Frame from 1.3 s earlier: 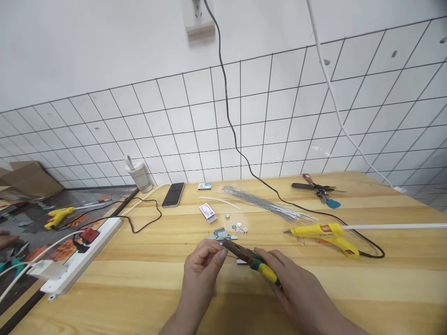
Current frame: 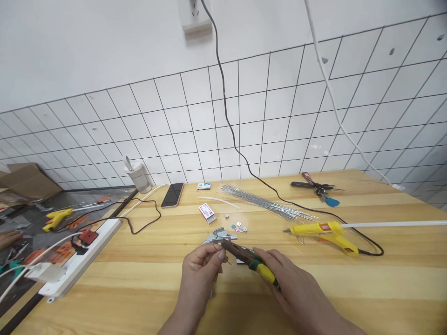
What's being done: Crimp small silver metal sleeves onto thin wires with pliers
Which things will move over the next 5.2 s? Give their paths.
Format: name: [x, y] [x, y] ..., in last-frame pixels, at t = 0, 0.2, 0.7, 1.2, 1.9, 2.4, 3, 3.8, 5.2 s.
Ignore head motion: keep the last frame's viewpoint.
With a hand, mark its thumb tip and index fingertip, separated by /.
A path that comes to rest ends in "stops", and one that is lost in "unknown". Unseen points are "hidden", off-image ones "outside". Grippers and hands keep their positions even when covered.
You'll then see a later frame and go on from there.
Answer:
yellow and green pliers: [253, 263] [252, 266] [257, 279] [281, 265] [263, 269] [263, 271] [262, 273] [255, 268] [262, 275]
thin wire with metal sleeve: [225, 256] [223, 256] [218, 259] [212, 263] [216, 278] [223, 284] [224, 288] [224, 266] [223, 296]
left hand: [225, 251]/[225, 252] [223, 252]/[224, 257] [225, 260]/[234, 266] [215, 256]/[210, 264] [219, 271]/[216, 275] [223, 277]/[224, 274] [225, 278]/[224, 280] [224, 258]/[220, 266] [226, 284]/[226, 284]
right hand: [277, 282]/[253, 251] [269, 290]/[249, 261] [277, 317]/[254, 297] [304, 303]/[262, 264] [299, 291]/[254, 246] [301, 292]/[254, 248] [299, 288]/[253, 249] [286, 288]/[250, 249] [297, 290]/[252, 249]

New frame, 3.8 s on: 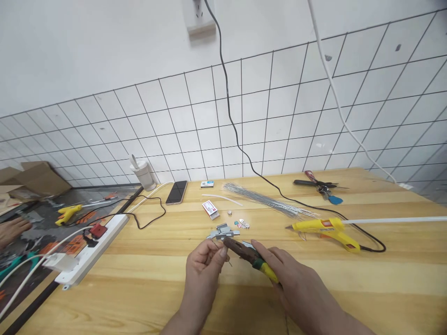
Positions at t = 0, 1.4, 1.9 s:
yellow and green pliers: [257, 262] [263, 267] [262, 269]
thin wire with metal sleeve: [227, 258] [227, 283] [226, 285]
left hand: [227, 250]/[223, 258] [229, 272]/[229, 273] [228, 273]/[225, 276]
right hand: [287, 281]/[252, 244] [297, 281]/[254, 242] [290, 282]/[251, 248]

